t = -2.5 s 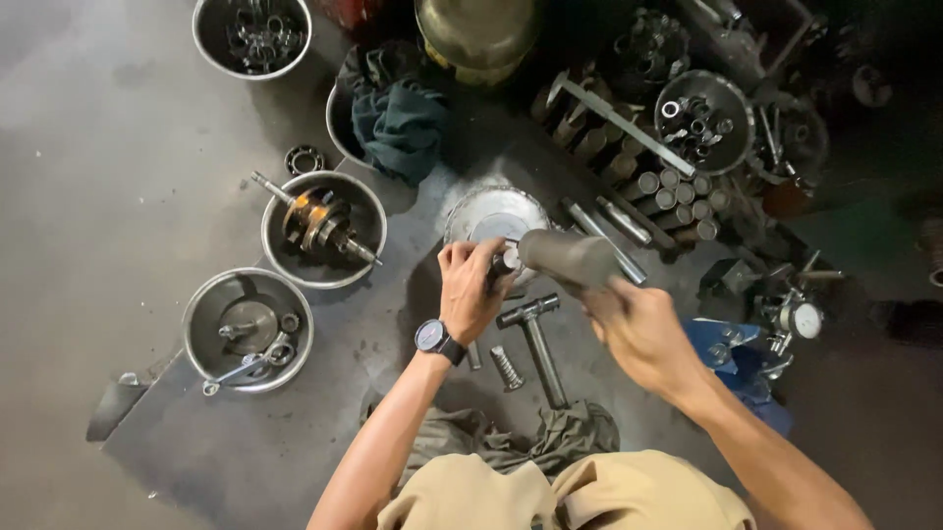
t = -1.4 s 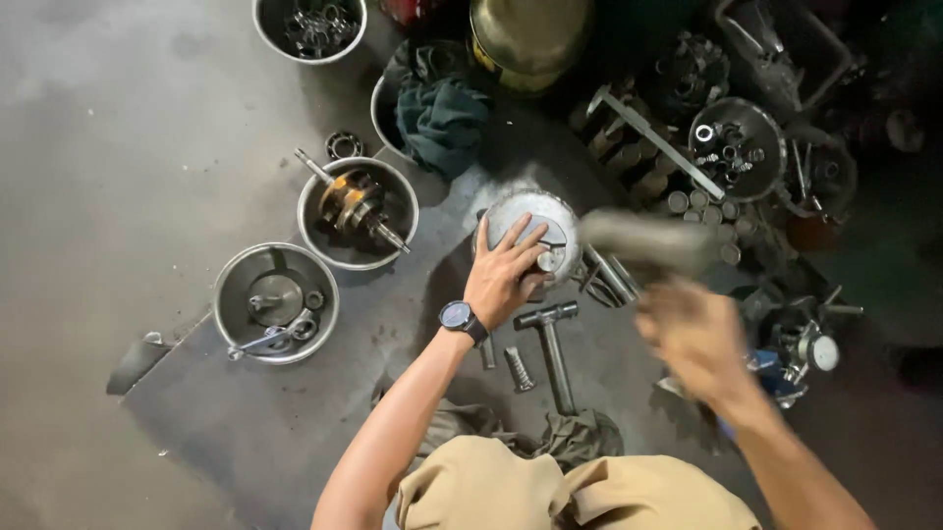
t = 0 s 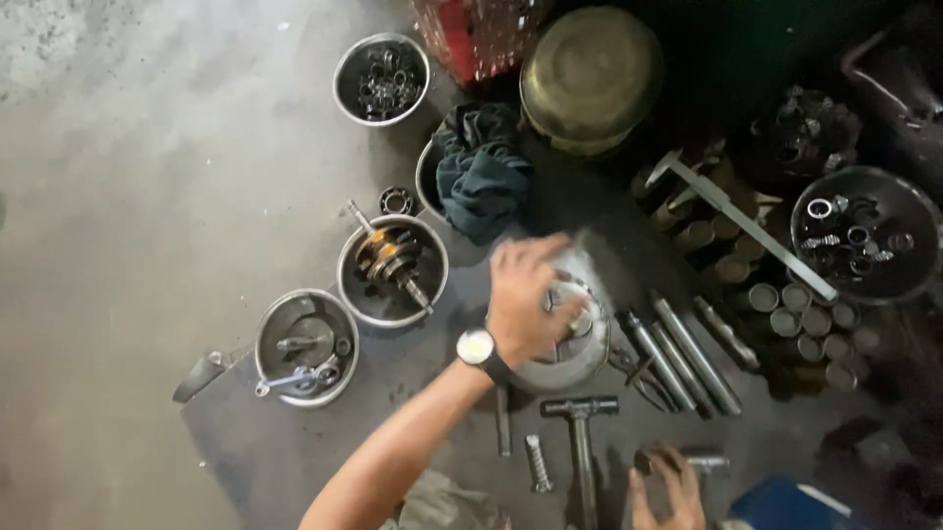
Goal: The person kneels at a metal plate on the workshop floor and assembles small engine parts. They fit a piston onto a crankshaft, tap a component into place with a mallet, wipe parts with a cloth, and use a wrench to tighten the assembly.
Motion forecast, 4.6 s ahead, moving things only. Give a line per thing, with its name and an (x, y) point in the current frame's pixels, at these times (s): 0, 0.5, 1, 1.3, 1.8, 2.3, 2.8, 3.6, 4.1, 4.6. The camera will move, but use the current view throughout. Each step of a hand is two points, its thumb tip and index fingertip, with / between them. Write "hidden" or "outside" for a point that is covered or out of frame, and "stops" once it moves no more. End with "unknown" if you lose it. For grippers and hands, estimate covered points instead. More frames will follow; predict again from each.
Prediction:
large steel mallet: (682, 474) (686, 500) outside stops
dark green cloth: (483, 184) (502, 118) (655, 205) (800, 287) (712, 392) (662, 343) (614, 289) (685, 343) (676, 415) (683, 425)
steel crankshaft half with pin: (560, 317) (560, 317) (560, 317) (560, 317) (560, 317) (560, 317) (534, 315) (664, 422) (560, 324) (543, 269)
left hand: (581, 295)/(557, 271) (477, 72)/(476, 52) unknown

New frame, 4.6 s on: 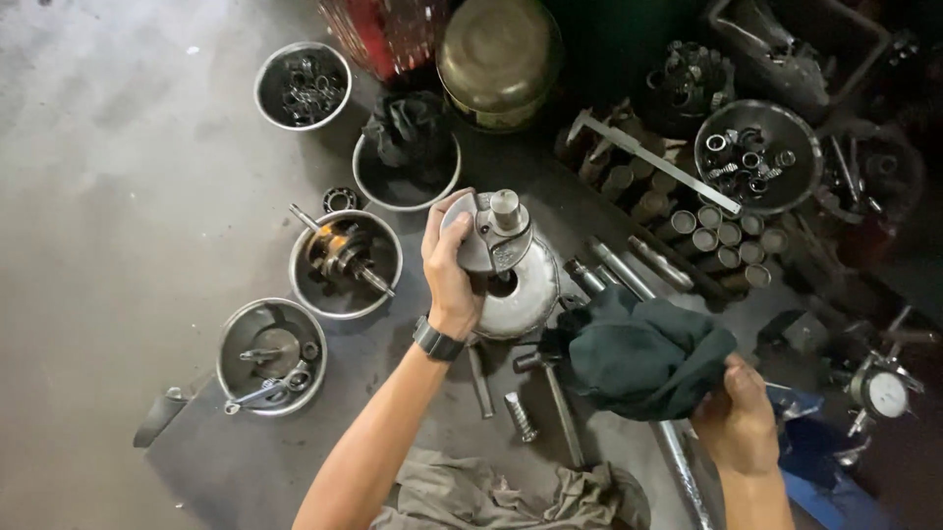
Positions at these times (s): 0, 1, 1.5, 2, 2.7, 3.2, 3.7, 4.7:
dark green cloth: (642, 356) (633, 366) (644, 365) (653, 363) (660, 383) (668, 348) (642, 342) (598, 333)
steel crankshaft half with pin: (486, 233) (515, 290) stops
steel connecting rod: (258, 396) (258, 396) (258, 396) (258, 396) (258, 396) (258, 396) (287, 402) (610, 371)
left hand: (462, 219)/(472, 196) (517, 289)/(494, 270) (273, 384)/(267, 380) (278, 396)/(272, 396) (543, 297)/(556, 250) (357, 285)/(356, 286) (282, 412)/(280, 405) (609, 390)/(592, 374)
right hand: (739, 367)/(697, 337) (700, 347)/(670, 331) unknown

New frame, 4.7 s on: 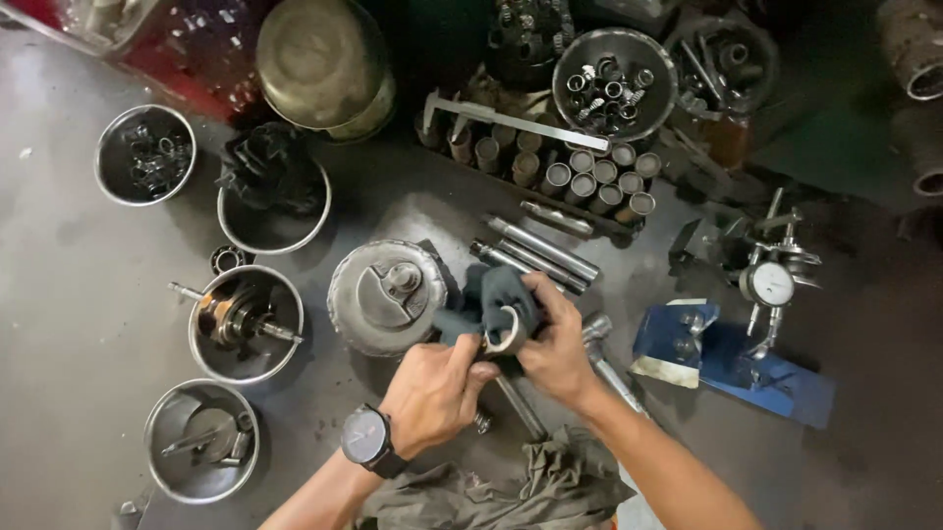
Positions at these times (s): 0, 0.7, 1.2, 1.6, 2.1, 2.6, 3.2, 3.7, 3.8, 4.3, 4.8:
dark green cloth: (494, 299) (494, 304) (510, 295) (520, 287) (537, 305) (349, 92) (245, 192) stops
steel connecting rod: (486, 344) (487, 329) (493, 353) (480, 358) (376, 400) (318, 434) (305, 387) (410, 327) (441, 291) (440, 274) (439, 280)
left hand: (489, 364)/(472, 352) (489, 352)/(477, 351) (507, 367)/(506, 384) (487, 359)/(492, 344) (377, 414)/(378, 398) (317, 445)/(329, 430) (229, 431)/(317, 366) (393, 390)/(434, 399) (418, 397)/(427, 393) (426, 294)/(400, 244) (428, 296)/(408, 258)
right hand: (490, 338)/(504, 295) (512, 312)/(511, 279) (504, 302)/(508, 279) (524, 293)/(540, 287) (550, 316)/(564, 266) (276, 109)/outside (340, 269)/(334, 240) (411, 319)/(396, 323) (430, 292)/(422, 288) (439, 286)/(427, 261) (454, 293)/(430, 262)

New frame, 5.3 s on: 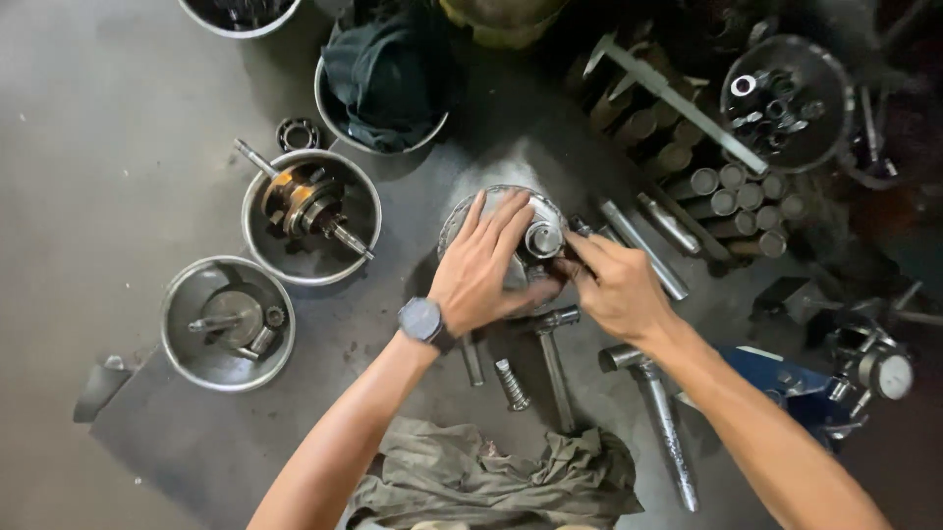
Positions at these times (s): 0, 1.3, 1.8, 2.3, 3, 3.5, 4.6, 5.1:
steel crankshaft half with pin: (523, 243) (628, 506) (639, 441) (466, 324) (492, 329) (468, 330) (558, 352) (522, 309)
steel connecting rod: (563, 250) (589, 360) (664, 335) (503, 302) (507, 280) (510, 269) (590, 290) (586, 269)
left hand: (546, 289)/(527, 210) (678, 518)/(645, 484) (646, 451)/(593, 344) (394, 285)/(455, 263) (424, 295)/(451, 276) (436, 302)/(442, 279) (500, 328)/(549, 303) (533, 303)/(539, 262)
right hand: (565, 268)/(562, 233) outside/(731, 450) outside/(732, 418) (469, 294)/(466, 278) (334, 306)/(321, 252) (448, 245)/(383, 195) (555, 161)/(532, 136) (495, 271)/(453, 212)

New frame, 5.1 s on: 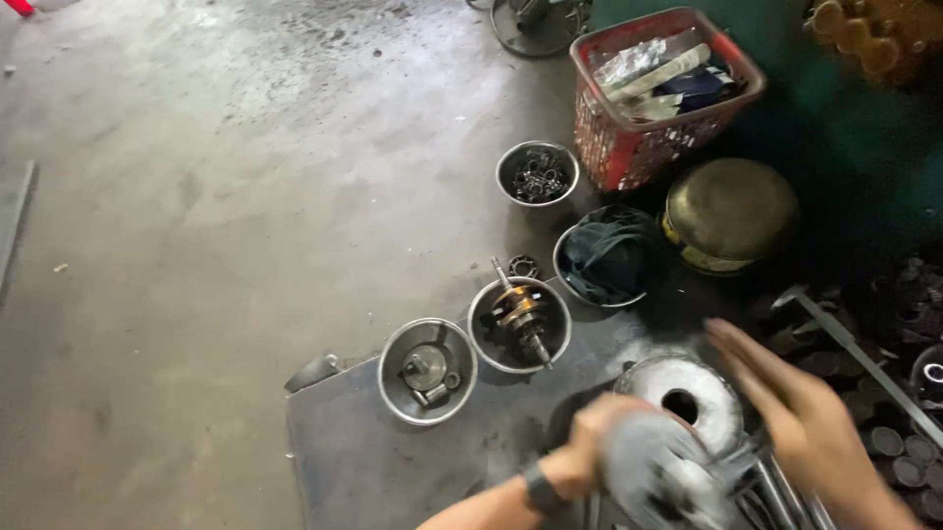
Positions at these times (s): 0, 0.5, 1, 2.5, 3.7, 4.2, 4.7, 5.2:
large steel mallet: outside outside outside outside outside (833, 393) outside outside
steel crankshaft half with pin: (660, 471) (561, 375) (357, 136) (735, 394) (685, 393) (682, 387) (687, 392) (696, 403)
steel connecting rod: (737, 464) (663, 383) (496, 31) (819, 423) (738, 407) stops
left hand: (677, 465)/(690, 436) (505, 315)/(556, 317) (146, 75)/(359, 120) (715, 356)/(737, 352) (708, 424)/(705, 383) (703, 417)/(699, 378) (704, 420)/(700, 384) (701, 414)/(700, 363)
right hand: (675, 401)/(655, 347) (746, 401)/(742, 325) (710, 396)/(712, 356) (745, 385)/(782, 384) outside (810, 432)/(793, 418) outside (766, 520)/(795, 491)

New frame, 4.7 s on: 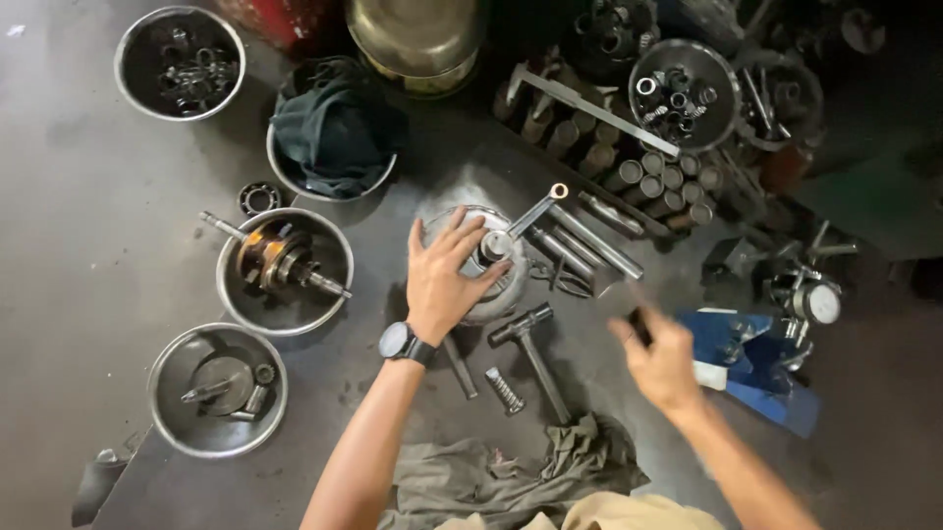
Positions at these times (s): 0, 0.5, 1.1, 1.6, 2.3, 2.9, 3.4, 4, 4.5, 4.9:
large steel mallet: (631, 309) (619, 379) stops
steel crankshaft half with pin: (479, 250) (490, 259) (481, 277) (495, 299) (509, 349) (436, 332) (496, 364) (553, 322) (525, 296) (514, 300)
steel connecting rod: (529, 218) (529, 218) (544, 255) hidden hidden hidden hidden hidden hidden hidden
left hand: (504, 265)/(486, 234) (498, 267)/(474, 218) (422, 268)/(458, 236) (420, 330)/(431, 306) (437, 308)/(454, 289) (411, 292)/(449, 263) (473, 322)/(489, 290) (446, 327)/(467, 282) (455, 310)/(477, 292) (472, 301)/(476, 281)
right hand: (611, 326)/(617, 302) (581, 310)/(590, 276) (493, 288)/(514, 235) (404, 402)/(350, 365) (441, 444)/(399, 399) (521, 433)/(465, 405) (543, 313)/(515, 258) (472, 371)/(440, 344) (457, 368)/(401, 322) (422, 395)/(369, 374)

